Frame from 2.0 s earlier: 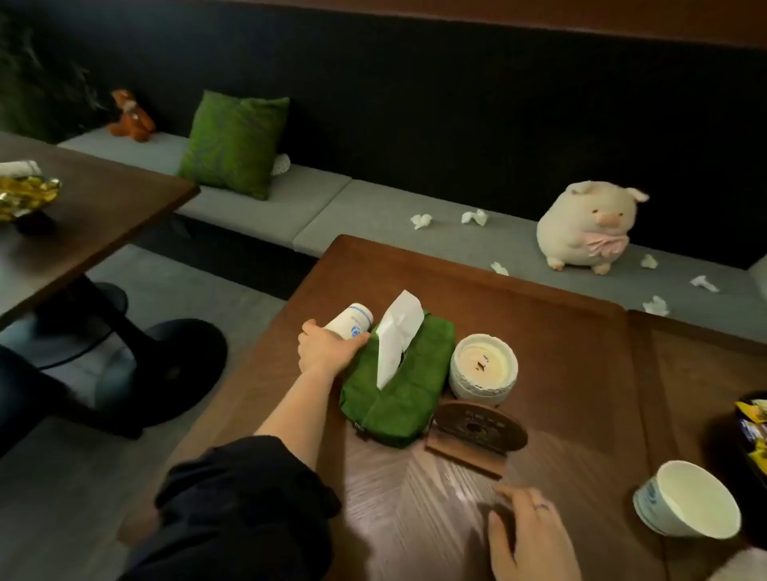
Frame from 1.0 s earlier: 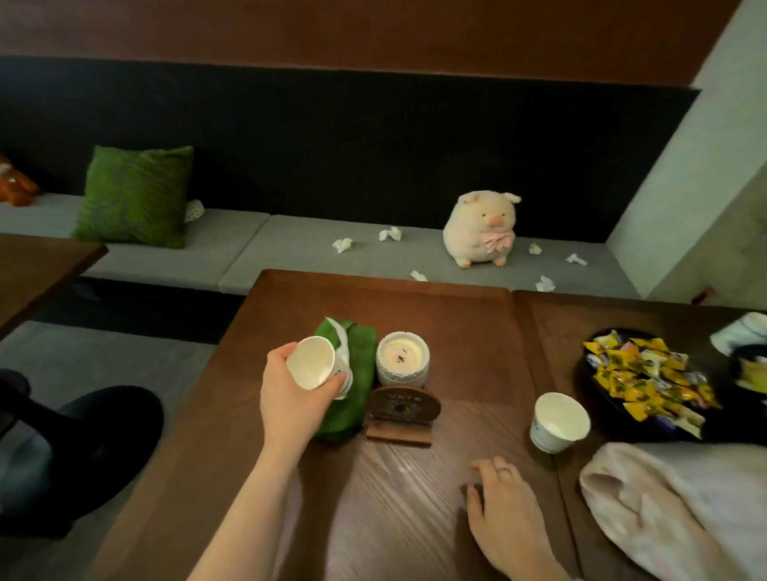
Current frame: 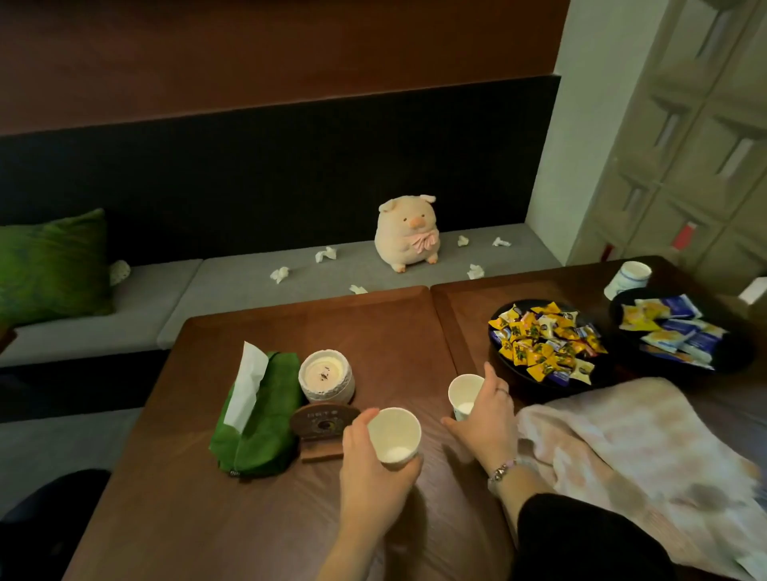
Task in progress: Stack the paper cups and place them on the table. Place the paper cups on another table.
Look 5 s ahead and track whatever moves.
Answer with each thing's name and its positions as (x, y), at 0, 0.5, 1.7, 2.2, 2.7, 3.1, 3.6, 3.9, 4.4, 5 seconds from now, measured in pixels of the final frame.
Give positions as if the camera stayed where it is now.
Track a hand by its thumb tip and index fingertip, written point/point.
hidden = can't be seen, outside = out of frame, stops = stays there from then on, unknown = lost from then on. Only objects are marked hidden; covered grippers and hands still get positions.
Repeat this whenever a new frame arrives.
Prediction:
white paper cup with blue print: (394, 437) (393, 404) (390, 454) (422, 467) (434, 424) (432, 416) (435, 429) stops
white paper cup with blue print: (465, 397) (454, 400) (433, 478) (452, 489) hidden hidden hidden hidden hidden hidden
left hand: (422, 452)/(379, 405) (419, 417)/(376, 376) (415, 455)/(382, 413) (442, 468)/(413, 429) (452, 450)/(421, 386) (451, 436)/(420, 390) (468, 432)/(432, 370) (516, 407)/(501, 388) outside unknown
right hand: (440, 418)/(490, 361) (442, 419)/(467, 378) (397, 511)/(424, 443) (407, 510)/(433, 449) (440, 512)/(470, 442) (482, 530)/(489, 475) (523, 452)/(517, 413) (561, 428)/(549, 395) outside unknown

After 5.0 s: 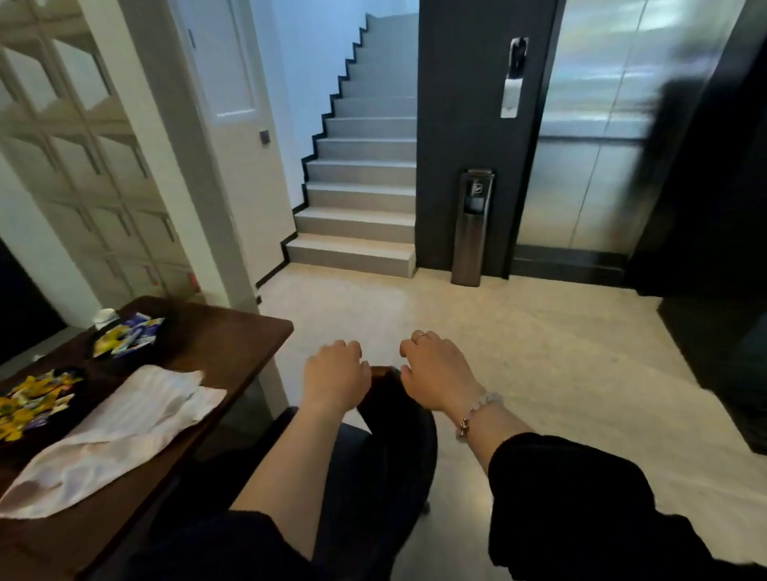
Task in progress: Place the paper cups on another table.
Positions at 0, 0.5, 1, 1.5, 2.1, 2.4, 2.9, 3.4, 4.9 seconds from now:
white paper cup with blue print: (105, 319) (105, 319) (105, 319) (105, 319) (105, 319) (105, 319) (105, 319) (105, 319) (148, 280)
left hand: (365, 354)/(356, 349) (459, 273)/(446, 272) (414, 237)/(402, 236) (330, 238)/(324, 241) (238, 245)/(227, 247) (210, 259)/(196, 262) (139, 285)/(125, 293) (112, 327)/(102, 336) (146, 306)/(133, 315)
right hand: (400, 358)/(399, 345) (494, 265)/(489, 259) (446, 232)/(442, 231) (355, 227)/(351, 227) (256, 228)/(249, 230) (227, 242)/(216, 245) (157, 270)/(146, 270) (108, 299)/(70, 299) (164, 288)/(128, 278)

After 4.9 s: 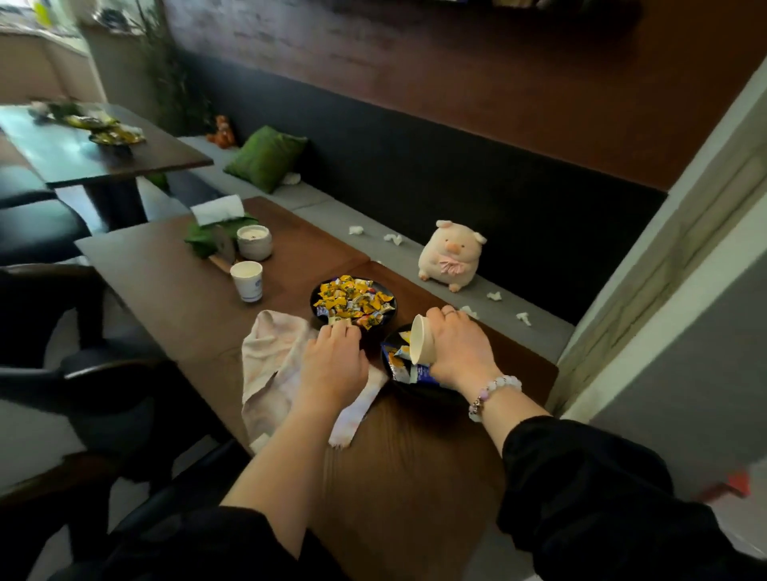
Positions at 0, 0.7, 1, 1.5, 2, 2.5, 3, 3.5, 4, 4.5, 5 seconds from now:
white paper cup with blue print: (423, 340) (317, 486) (124, 511) outside outside outside (113, 295) (167, 292) (210, 237) (245, 241) (253, 275)
left hand: (361, 345)/(355, 335) (202, 518)/(192, 489) outside outside outside outside (66, 253)/(83, 250) (149, 247)/(164, 246) (193, 238)/(224, 231) (239, 247)/(261, 230) (247, 282)/(266, 264)
right hand: (428, 366)/(427, 317) (332, 512)/(336, 434) (150, 538)/(160, 439) outside outside outside (101, 312)/(133, 280) (150, 299)/(182, 279) (198, 245)/(221, 239) (229, 269)/(269, 269) (233, 292)/(274, 292)

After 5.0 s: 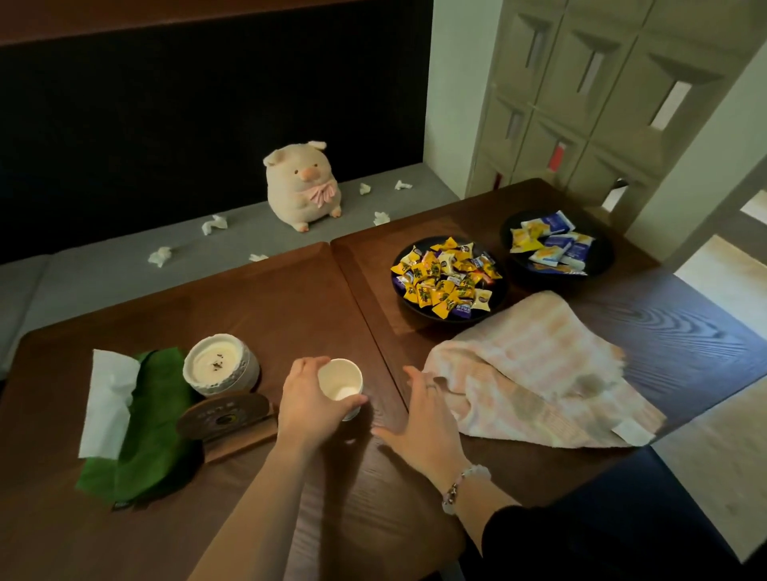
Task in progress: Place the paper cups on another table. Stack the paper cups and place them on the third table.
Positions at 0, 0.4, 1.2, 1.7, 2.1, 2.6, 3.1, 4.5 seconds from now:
white paper cup with blue print: (340, 383) (346, 388) hidden hidden hidden outside outside outside
right hand: (368, 424)/(403, 360) (343, 424)/(370, 357) unknown

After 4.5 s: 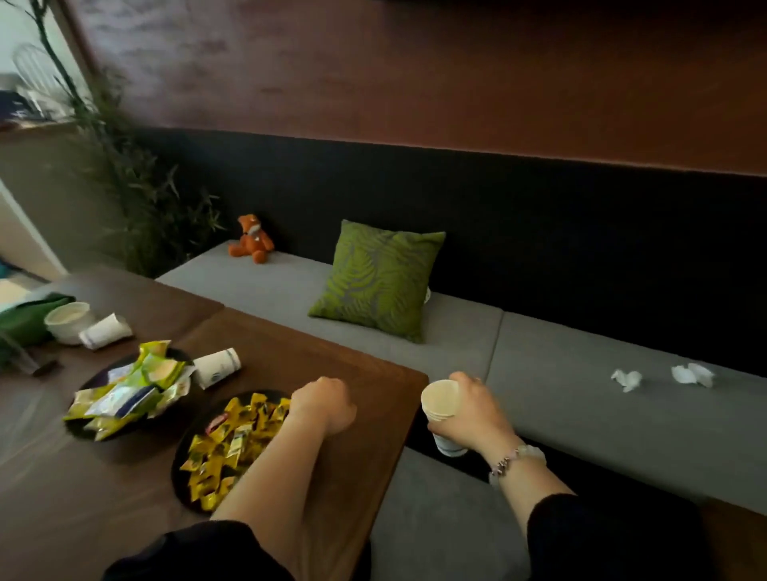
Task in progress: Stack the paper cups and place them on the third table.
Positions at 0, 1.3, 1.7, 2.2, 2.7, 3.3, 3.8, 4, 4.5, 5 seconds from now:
white paper cup with blue print: (442, 407) (291, 352) (296, 351) stops
white paper cup with blue print: (217, 367) (217, 367) (217, 367) (217, 367) (217, 367) (217, 367) (216, 369) (220, 366) (219, 348) (207, 336)
white paper cup with blue print: (105, 332) (105, 332) (105, 332) (105, 332) (105, 332) (105, 332) (105, 332) (105, 332) (102, 333) (100, 347)
left hand: (351, 398)/(341, 392) (246, 348)/(244, 359) (254, 346)/(252, 356) (258, 342)/(257, 345) (232, 360)/(226, 370) (215, 349)/(210, 382) (206, 355)/(208, 399) (211, 351)/(212, 394) (214, 333)/(203, 368) (213, 323)/(184, 351)
right hand: (428, 421)/(446, 383) (303, 362)/(272, 343) (310, 359)/(275, 345) (270, 332)/(257, 335) (225, 347)/(220, 342) (208, 327)/(201, 324) (202, 297)/(205, 296) (182, 315)/(179, 318) (135, 325)/(112, 312) (123, 340)/(110, 322)

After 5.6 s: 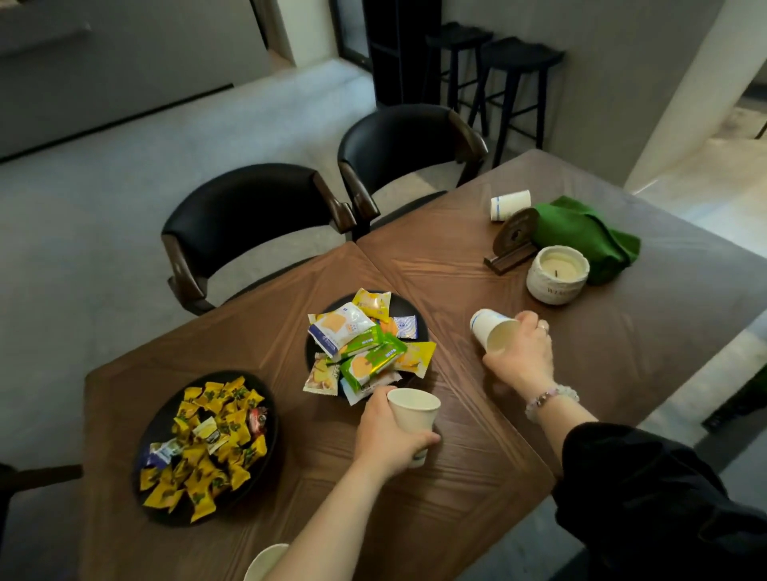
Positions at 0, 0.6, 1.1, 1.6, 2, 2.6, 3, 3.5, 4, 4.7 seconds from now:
white paper cup with blue print: (413, 419) (302, 417) (231, 528) outside (270, 579) (320, 509) (338, 460) (323, 461) (316, 491) hidden
white paper cup with blue print: (494, 331) (394, 347) (299, 437) (288, 470) (289, 477) (338, 429) (354, 405) (344, 412) (329, 410) (325, 435)
left hand: (440, 434)/(397, 386) (335, 438)/(288, 390) (275, 547)/(208, 484) outside/(232, 524) outside/(256, 527) (341, 524)/(304, 460) (356, 471)/(321, 421) (351, 471)/(313, 404) (324, 440)/(299, 373) (313, 474)/(295, 403)
right hand: (488, 354)/(517, 321) (359, 369)/(392, 319) (260, 489)/(286, 399) (245, 527)/(271, 431) (247, 534)/(274, 436) (304, 469)/(332, 389) (319, 438)/(350, 366) (309, 444)/(338, 374) (283, 437)/(322, 364) (265, 476)/(323, 390)

